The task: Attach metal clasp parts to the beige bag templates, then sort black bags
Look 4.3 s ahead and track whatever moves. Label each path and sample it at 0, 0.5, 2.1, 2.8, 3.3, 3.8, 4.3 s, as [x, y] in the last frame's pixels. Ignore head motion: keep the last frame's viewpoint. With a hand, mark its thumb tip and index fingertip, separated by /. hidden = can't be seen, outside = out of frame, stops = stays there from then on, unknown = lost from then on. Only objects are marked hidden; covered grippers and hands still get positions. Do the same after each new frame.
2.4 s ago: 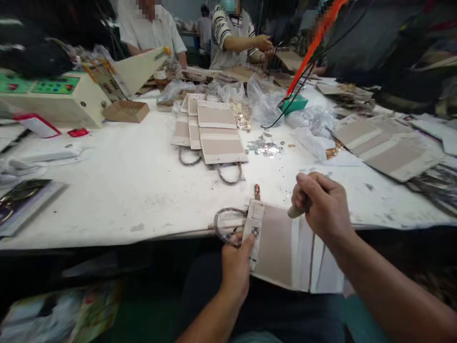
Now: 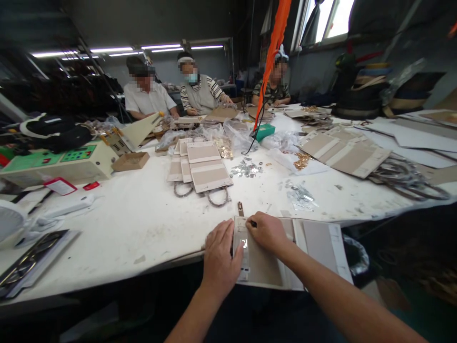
beige bag template with handles: [291, 253] [290, 254] [280, 239] [287, 256] stops
hand tool with cylindrical handle: [253, 224] [250, 229] hidden [276, 241] hidden hidden hidden
left hand: [236, 244]/[232, 226] [239, 239]/[237, 222] [240, 248]/[237, 224] [244, 249]/[238, 225] [244, 250]/[238, 225] [234, 228]/[231, 216] [240, 224]/[234, 226]
right hand: [249, 223]/[248, 226] [249, 224]/[250, 230] [281, 183]/[278, 184] [246, 225]/[242, 226] [244, 226]/[240, 227] [242, 228]/[243, 227] [241, 220]/[245, 221]

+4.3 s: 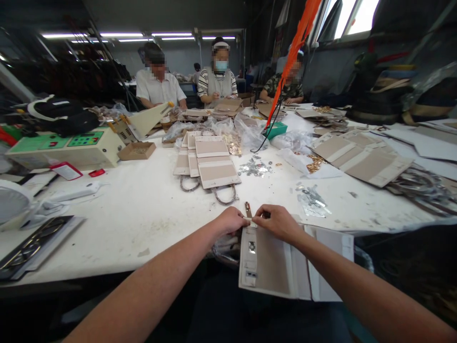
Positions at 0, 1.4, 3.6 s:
beige bag template with handles: [300, 261] [314, 267] [370, 147]
hand tool with cylindrical handle: hidden [240, 216] [303, 192]
right hand: [253, 219]/[257, 221] [231, 199]/[241, 214] [293, 166]/[291, 170]

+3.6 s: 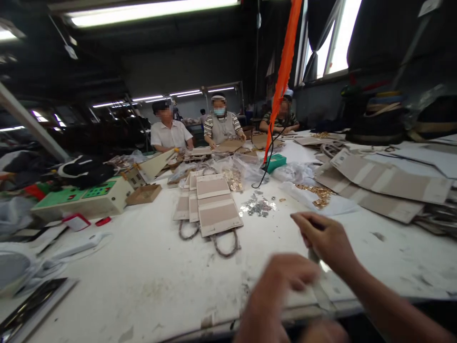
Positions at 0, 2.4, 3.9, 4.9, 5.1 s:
beige and brown bag template with handles: [216, 202] [186, 324] [207, 319] [213, 321] [212, 318]
hand tool with cylindrical handle: [313, 252] hidden outside [326, 335] [329, 331]
right hand: [295, 219]/[295, 220] outside outside [272, 302]/[270, 284] [271, 301]/[268, 282]

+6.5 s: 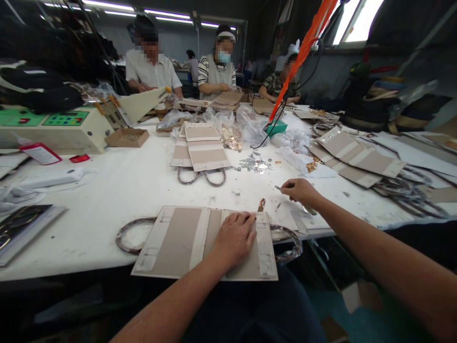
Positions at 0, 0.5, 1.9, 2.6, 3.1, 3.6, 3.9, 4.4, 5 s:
hand tool with cylindrical handle: [308, 208] hidden hidden hidden hidden hidden hidden hidden [282, 211]
small rectangular metal plate: [278, 188] [258, 218] [262, 219] stops
small square metal washer: hidden hidden hidden hidden [268, 160] [265, 240] stops
left hand: [255, 232]/[255, 215] [255, 233]/[255, 217] [256, 235]/[257, 216] [254, 234]/[256, 215] [254, 234]/[257, 214] [258, 233]/[258, 215] [262, 237]/[258, 216] [265, 243]/[258, 216] [264, 244]/[258, 215]
right hand: [283, 193]/[282, 193] [266, 217]/[261, 218] [269, 236]/[264, 234] [263, 169]/[262, 166] [266, 162]/[264, 163] [267, 237]/[266, 241] [266, 236]/[265, 240] [266, 236]/[264, 237] [300, 182]/[298, 200]

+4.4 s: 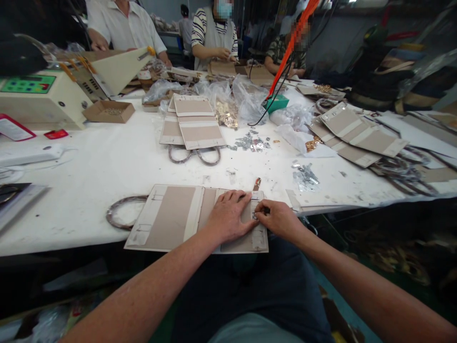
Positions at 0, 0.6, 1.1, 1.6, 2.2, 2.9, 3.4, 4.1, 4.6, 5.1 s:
hand tool with cylindrical handle: hidden [276, 187] [259, 186] [268, 188] [259, 188] [243, 189] [248, 189] hidden hidden hidden
left hand: [258, 220]/[252, 195] [256, 221]/[252, 194] [256, 221]/[251, 194] [257, 221]/[252, 193] [257, 221]/[251, 193] [256, 224]/[249, 194] [257, 222]/[248, 192] [259, 221]/[248, 192] [246, 255]/[259, 224] [251, 246]/[260, 219]
right hand: [259, 214]/[257, 215] [297, 156]/[294, 176] [260, 165]/[263, 183] [293, 158]/[289, 175] [268, 160]/[269, 180] [232, 170]/[244, 188] [261, 165]/[264, 185] [259, 216]/[256, 216] [259, 215]/[255, 215] [262, 210]/[257, 213]

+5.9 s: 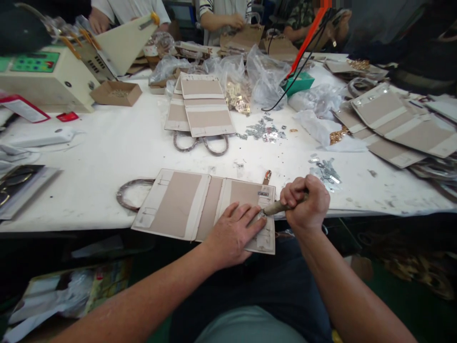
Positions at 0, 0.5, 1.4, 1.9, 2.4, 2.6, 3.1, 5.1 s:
beige and brown bag template with handles: [210, 210] [209, 210] [208, 211] [200, 235] outside outside outside hidden
hand tool with cylindrical handle: [280, 206] [264, 211] [272, 210] [349, 337] hidden hidden hidden hidden
left hand: [255, 248]/[265, 220] [254, 250]/[263, 222] [250, 250]/[263, 223] [224, 235]/[233, 212] unknown
right hand: [305, 176]/[298, 193] [270, 172]/[272, 195] [278, 184]/[276, 208] [337, 281]/[322, 286] outside/[252, 249] unknown

